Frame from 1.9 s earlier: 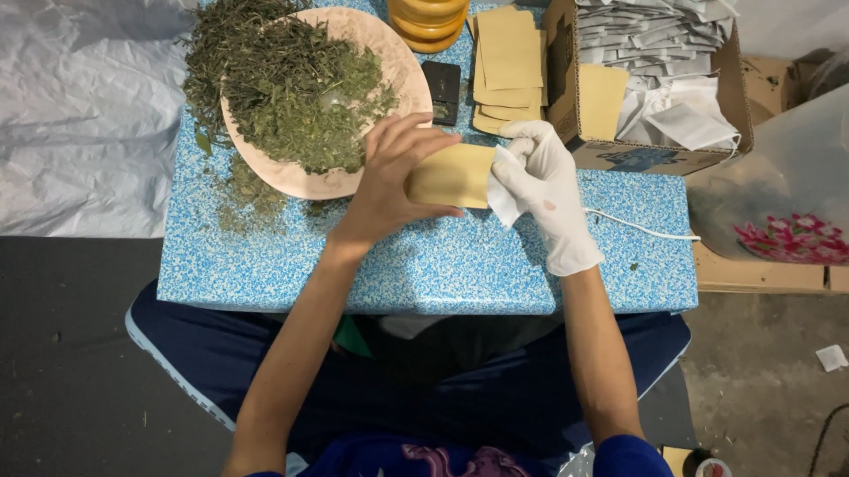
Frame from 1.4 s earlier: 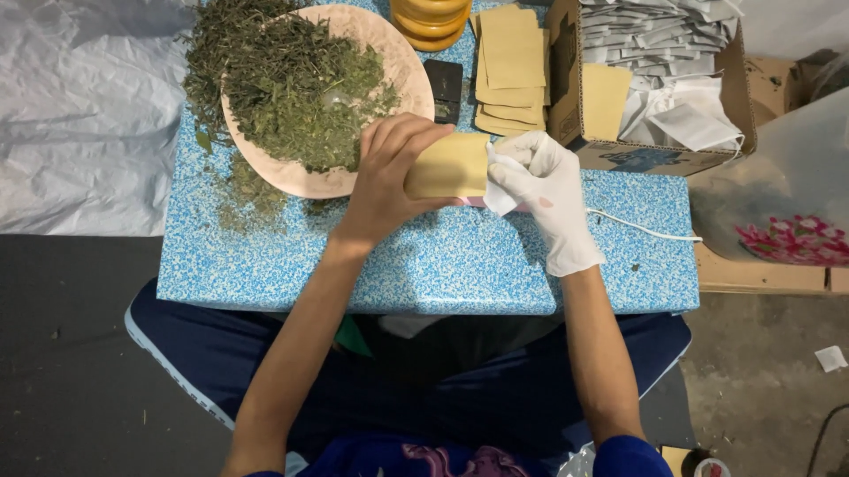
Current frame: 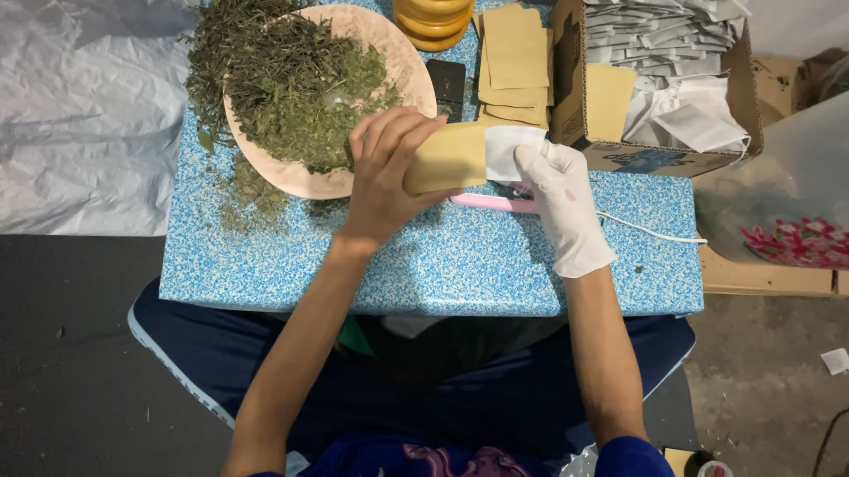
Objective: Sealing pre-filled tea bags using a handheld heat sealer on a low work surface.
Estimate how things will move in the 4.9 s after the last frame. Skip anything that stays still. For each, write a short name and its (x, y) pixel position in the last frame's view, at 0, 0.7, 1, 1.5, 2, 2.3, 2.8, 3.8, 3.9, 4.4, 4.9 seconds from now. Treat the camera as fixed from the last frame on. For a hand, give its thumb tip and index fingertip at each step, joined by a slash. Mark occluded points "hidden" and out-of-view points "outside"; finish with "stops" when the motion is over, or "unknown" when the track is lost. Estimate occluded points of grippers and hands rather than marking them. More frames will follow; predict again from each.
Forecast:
tan paper pouch: (442, 158) (449, 163) (444, 168) (445, 166) (451, 176) (449, 171) (452, 175) (461, 150) (462, 147) (456, 170) (453, 168)
white tea bag: (513, 154) (509, 157) (501, 163) (504, 160) (495, 169) (501, 164) (498, 168) (528, 158) (533, 155) (510, 162) (498, 171)
left hand: (474, 185)/(448, 119) (479, 195)/(453, 118) (473, 196)/(453, 123) (473, 186)/(451, 126) (479, 189)/(463, 138) (479, 186)/(453, 137) (479, 182)/(452, 142) (413, 132)/(423, 175) (413, 126)/(422, 172) (486, 188)/(467, 128) (481, 193)/(466, 126)
right hand: (521, 152)/(516, 174) (490, 172)/(498, 194) (490, 156)/(482, 184) (485, 157)/(483, 185) (458, 169)/(479, 201) (480, 160)/(473, 171) (475, 166)/(460, 183) (462, 161)/(473, 146) (466, 155)/(475, 139) (487, 171)/(479, 171) (505, 168)/(472, 171)

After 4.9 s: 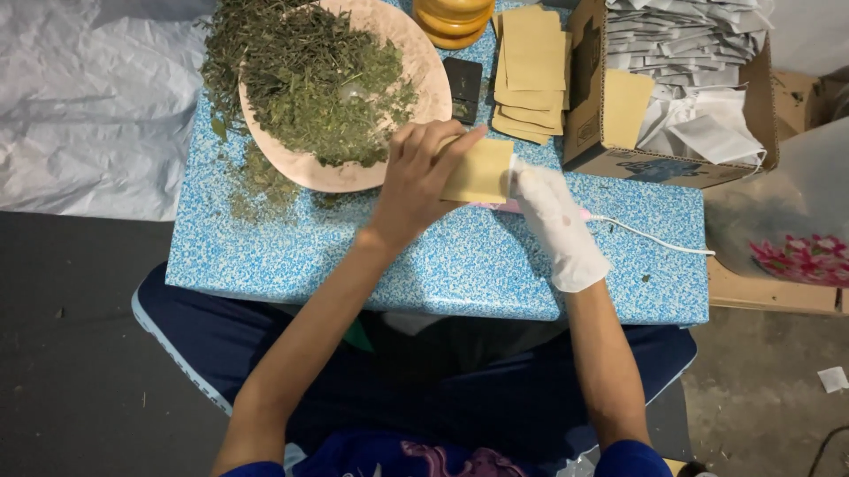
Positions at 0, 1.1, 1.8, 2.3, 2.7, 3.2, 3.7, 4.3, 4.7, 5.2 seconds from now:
tan paper pouch: (470, 170) (451, 153) (451, 152) (471, 174) (467, 173) (468, 181) (468, 187) (467, 177) (471, 187) (479, 191)
white tea bag: (513, 175) (496, 150) hidden hidden hidden hidden hidden hidden hidden hidden
left hand: (495, 197)/(485, 128) (484, 175)/(463, 107) (482, 169)/(461, 105) (488, 198)/(489, 134) (485, 197)/(485, 133) (485, 198)/(491, 143) (483, 209)/(491, 157) (490, 202)/(489, 138) (478, 180)/(469, 185) (489, 198)/(465, 205)
right hand: (522, 173)/(487, 174) (496, 181)/(496, 169) (478, 200)/(480, 169) (503, 169)/(517, 157) (515, 186)/(502, 178) (484, 208)/(490, 200) (473, 227)/(469, 202) (494, 187)/(517, 129) (485, 177)/(524, 121) (511, 169)/(514, 159)

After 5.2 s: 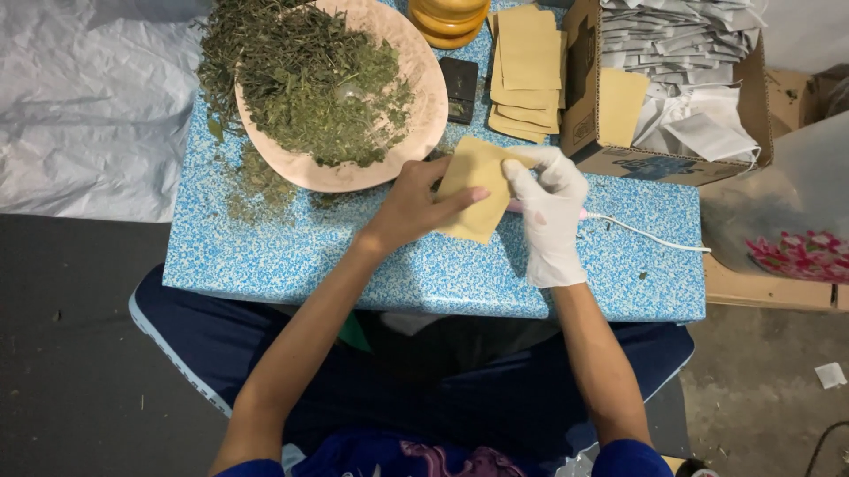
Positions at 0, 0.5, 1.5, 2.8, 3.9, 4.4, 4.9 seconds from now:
tan paper pouch: (476, 188) (486, 175) (444, 149) (427, 145) (462, 229) (459, 228) (455, 232)
pink handheld heat sealer: (520, 200) (520, 200) (520, 200) (564, 165) (525, 152) stops
left hand: (486, 195)/(462, 203) (483, 204)/(470, 189) (429, 131)/(423, 144) (413, 119)/(418, 123) (500, 199)/(491, 198) (490, 200)/(489, 201) (490, 206)/(487, 210)
right hand: (508, 166)/(511, 156) (504, 158)/(511, 164) (517, 153)/(547, 106) (519, 175)/(563, 119) (476, 157)/(537, 108) (480, 160)/(536, 108) (478, 173)/(520, 117)

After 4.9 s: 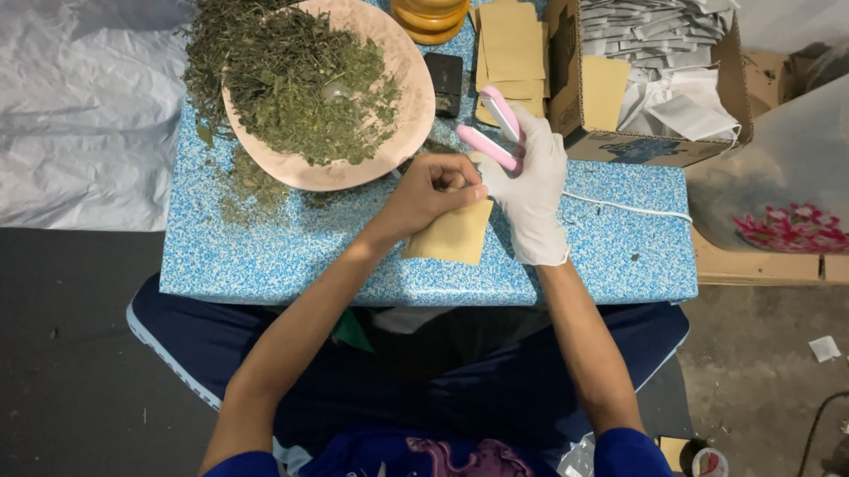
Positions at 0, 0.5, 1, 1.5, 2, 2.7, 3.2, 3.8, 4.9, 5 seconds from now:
tan paper pouch: (448, 224) (447, 200) (437, 166) (467, 154) (464, 150) (455, 144) (458, 149) (452, 152) (462, 156) (462, 157)
pink handheld heat sealer: (511, 146) (517, 143) (508, 162) (515, 150) (526, 147) (524, 144) (531, 146) (523, 151) (509, 150) (510, 151)
left hand: (481, 196)/(479, 200) (465, 151)/(462, 167) (414, 117)/(419, 132) (457, 129)/(464, 126) (452, 134)/(459, 138) (444, 130)/(431, 104) (447, 138)/(446, 125) (440, 141)/(433, 110) (450, 142)/(464, 151) (451, 145)/(463, 151)
right hand: (468, 165)/(506, 107) (466, 147)/(513, 105) (463, 178)/(492, 125) (476, 155)/(499, 125) (480, 156)/(515, 112) (480, 151)/(522, 116) (480, 150)/(526, 123) (471, 159)/(517, 125) (453, 170)/(490, 143) (453, 168)/(489, 142)

